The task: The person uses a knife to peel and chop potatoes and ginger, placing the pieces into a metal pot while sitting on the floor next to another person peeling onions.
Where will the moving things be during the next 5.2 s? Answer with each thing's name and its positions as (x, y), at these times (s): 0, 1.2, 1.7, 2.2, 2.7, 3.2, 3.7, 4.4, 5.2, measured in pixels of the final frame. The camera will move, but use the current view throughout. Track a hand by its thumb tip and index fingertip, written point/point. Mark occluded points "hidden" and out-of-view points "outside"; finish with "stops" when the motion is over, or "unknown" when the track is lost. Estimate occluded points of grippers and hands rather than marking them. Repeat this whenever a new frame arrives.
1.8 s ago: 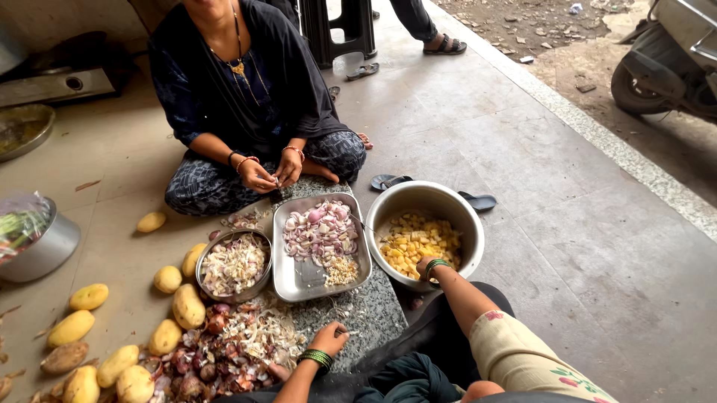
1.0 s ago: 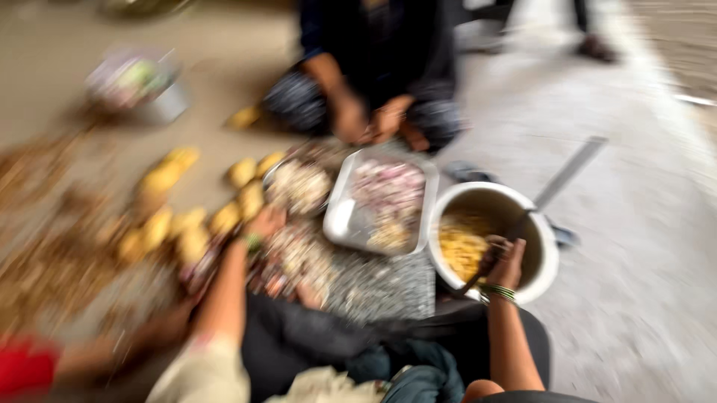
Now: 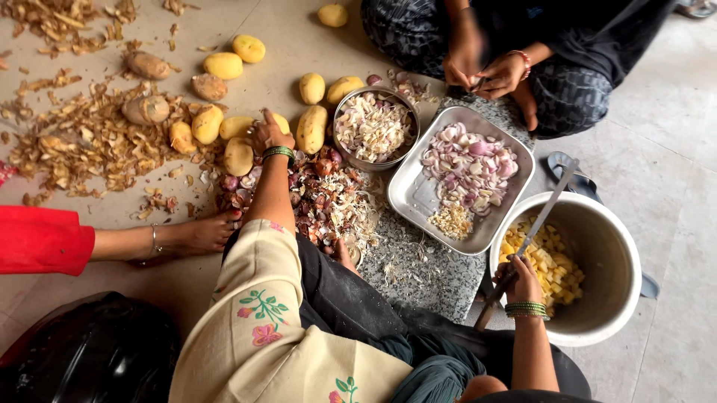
long kitchen knife: (527, 243) (457, 225) (458, 231) (428, 246) (429, 236) (403, 271) (497, 251) outside (627, 369)
peeled potato: (277, 125) (578, 353) (587, 355) outside outside (577, 334) (526, 334) (411, 297) (495, 325)
left hand: (289, 138)/(265, 109) (445, 269)/(451, 252) (452, 278)/(456, 262) (458, 270)/(464, 259) (433, 249)/(465, 245) (439, 251)/(444, 243) (446, 247)/(448, 257) (373, 182)/(383, 183) (441, 278)/(455, 252)
right hand: (517, 255)/(509, 256) (439, 299)/(467, 278) (435, 309)/(464, 288) (437, 302)/(443, 285) (437, 283)/(436, 299) (434, 296)/(436, 313) (499, 286)/(494, 295) outside (612, 382)/(624, 369)

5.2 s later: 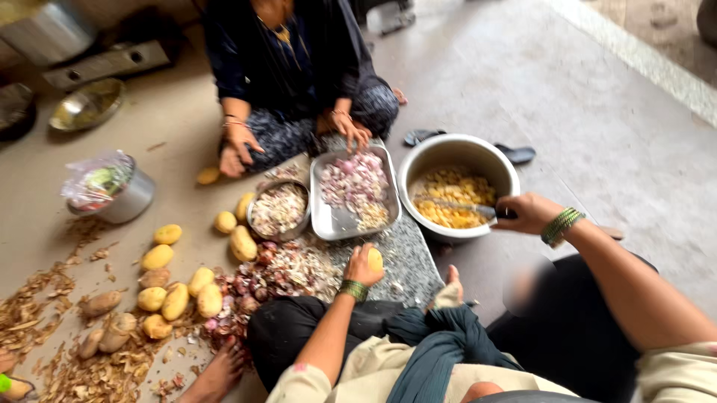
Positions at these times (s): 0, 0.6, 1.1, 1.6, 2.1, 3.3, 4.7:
long kitchen knife: (493, 212) (545, 229) (530, 228) (530, 209) (528, 207) (501, 214) (458, 218)
large metal pot of chopped potatoes: (458, 186) (458, 186) (458, 186) (458, 186) (464, 193) (484, 237) (484, 237)
peeled potato: (373, 260) (401, 241) (401, 241) (401, 241) (401, 241) (382, 256) (427, 226)
left hand: (380, 270)/(373, 245) (411, 281)/(407, 260) (418, 333)/(419, 319) (432, 285)/(430, 263) (453, 244)/(451, 245) (401, 270)/(393, 242) (454, 248)/(466, 241)
right hand: (492, 227)/(496, 213) (544, 247)/(560, 243) (530, 244)/(542, 237) (533, 229)/(550, 227) (527, 222)/(541, 216) (510, 232)/(523, 219) (458, 284)/(468, 247)

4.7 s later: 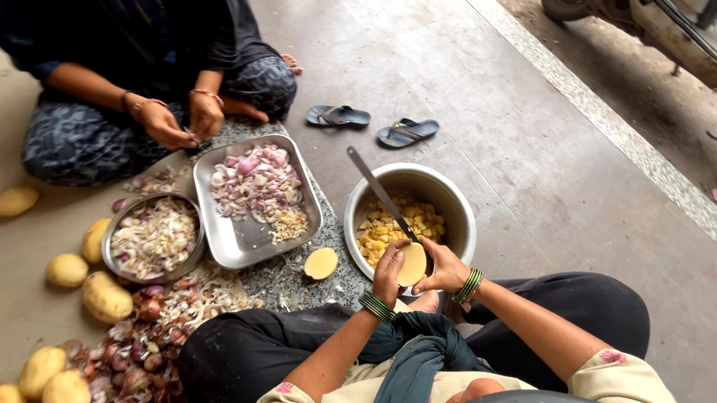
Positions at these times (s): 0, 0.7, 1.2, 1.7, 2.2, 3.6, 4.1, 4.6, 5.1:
long kitchen knife: (401, 221) (389, 251) (413, 225) (415, 228) (419, 234) (417, 235) (403, 244) (395, 245) (407, 240)
peeled potato: (410, 264) (436, 256) (437, 256) (429, 260) (428, 263) (406, 270) (391, 264) (408, 253) (420, 261)
left hand: (401, 253)/(411, 243) (397, 240)/(401, 225) (404, 254)/(399, 241) (408, 257)/(406, 247) (408, 259)/(411, 249) (410, 258)/(416, 253) (403, 257)/(404, 247) (408, 262)/(410, 255) (410, 261)/(413, 253)
right hand: (413, 293)/(414, 248) (413, 270)/(417, 282) (429, 256)/(425, 261) (424, 253)/(420, 259) (420, 261)/(423, 260) (416, 267)/(419, 258) (412, 257)/(420, 273) (411, 265)/(407, 266) (409, 267)/(417, 262)

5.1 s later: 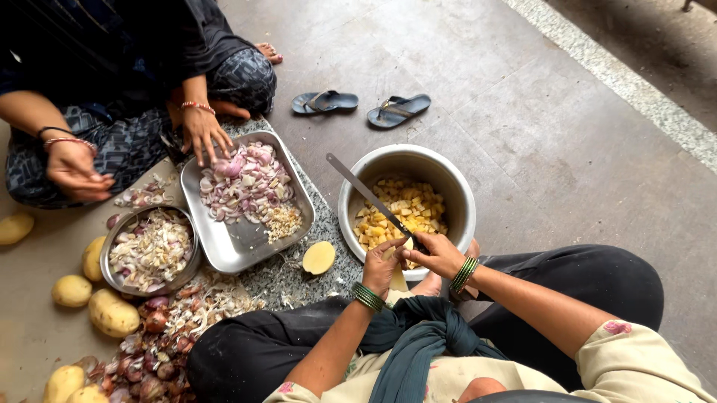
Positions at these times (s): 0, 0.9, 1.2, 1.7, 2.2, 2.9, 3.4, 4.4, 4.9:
peeled potato: (399, 255) (401, 245) (404, 243) (400, 238) (405, 243) (406, 247) (401, 242) (407, 241) (400, 236)
left hand: (404, 249)/(408, 239) (392, 237)/(393, 226) (403, 247)/(406, 239) (396, 240)/(396, 235) (404, 246)/(409, 237) (406, 248)/(411, 240) (405, 245)/(405, 238) (403, 245)/(405, 238) (400, 239)/(396, 232)
right hand: (404, 255)/(413, 249) (409, 243)/(413, 248) (416, 246)/(410, 237) (418, 234)/(428, 254) (414, 248)/(411, 247) (410, 256)/(409, 247) (413, 245)/(418, 261) (409, 247)/(408, 253) (415, 236)/(430, 255)

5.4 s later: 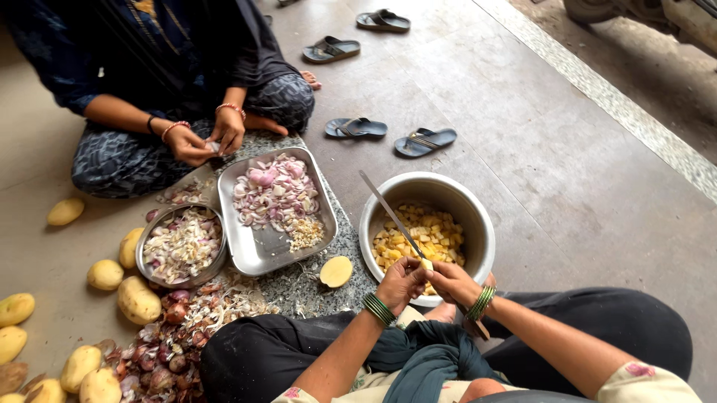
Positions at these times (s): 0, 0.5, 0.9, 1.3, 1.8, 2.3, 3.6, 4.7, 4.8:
long kitchen knife: (419, 252) (420, 256) (448, 234) (435, 208) (432, 184) (399, 240) (401, 277) (482, 251) (457, 247)
peeled potato half: (336, 271) (336, 271) (336, 271) (336, 275) (356, 274) (388, 272) (406, 277) (413, 280) (413, 282)
left hand: (421, 265)/(422, 263) (423, 267)/(417, 261) (377, 256)/(370, 237) (345, 279)/(330, 261) (335, 258)/(333, 257) (393, 280)/(392, 249) (406, 283)/(398, 249) (414, 266)/(416, 258) (416, 267)/(420, 258)
right hand: (425, 272)/(422, 279) (432, 261)/(432, 286) (453, 227)/(451, 252) (445, 209)/(444, 237) (446, 196)/(442, 223) (409, 293)/(417, 258) (426, 279)/(437, 297) (462, 231)/(464, 240) (448, 249)/(453, 255)

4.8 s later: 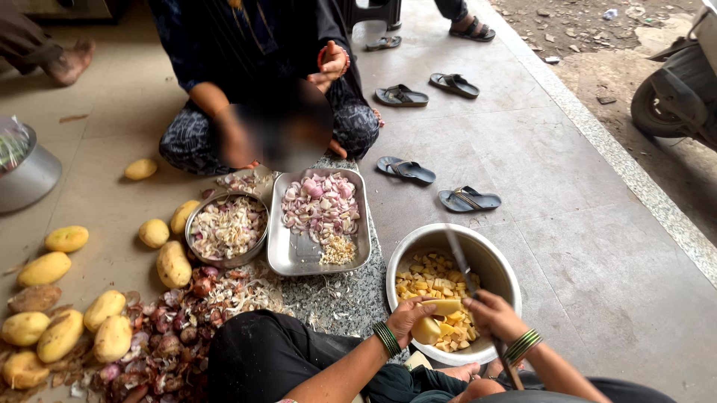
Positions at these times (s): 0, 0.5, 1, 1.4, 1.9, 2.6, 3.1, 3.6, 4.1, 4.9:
long kitchen knife: (478, 300) (461, 279) (461, 286) (449, 296) (454, 292) (458, 294) (447, 300) (454, 295) stops
left hand: (434, 306)/(438, 299) (442, 311)/(447, 306) (440, 309)/(445, 306) (442, 309)/(446, 307) (442, 310)/(448, 311) (442, 307)/(450, 308) (449, 315)/(449, 310) (445, 312)/(449, 310) (452, 315)/(446, 309) (434, 295)/(438, 297)
right hand: (469, 299)/(471, 307) (468, 314)/(461, 312) (458, 314)/(455, 314) (457, 312)/(455, 327) (454, 316)/(450, 319) (454, 315)/(452, 319) (454, 311)/(456, 331) (454, 315)/(449, 321) (456, 315)/(447, 322) (446, 313)/(450, 318)

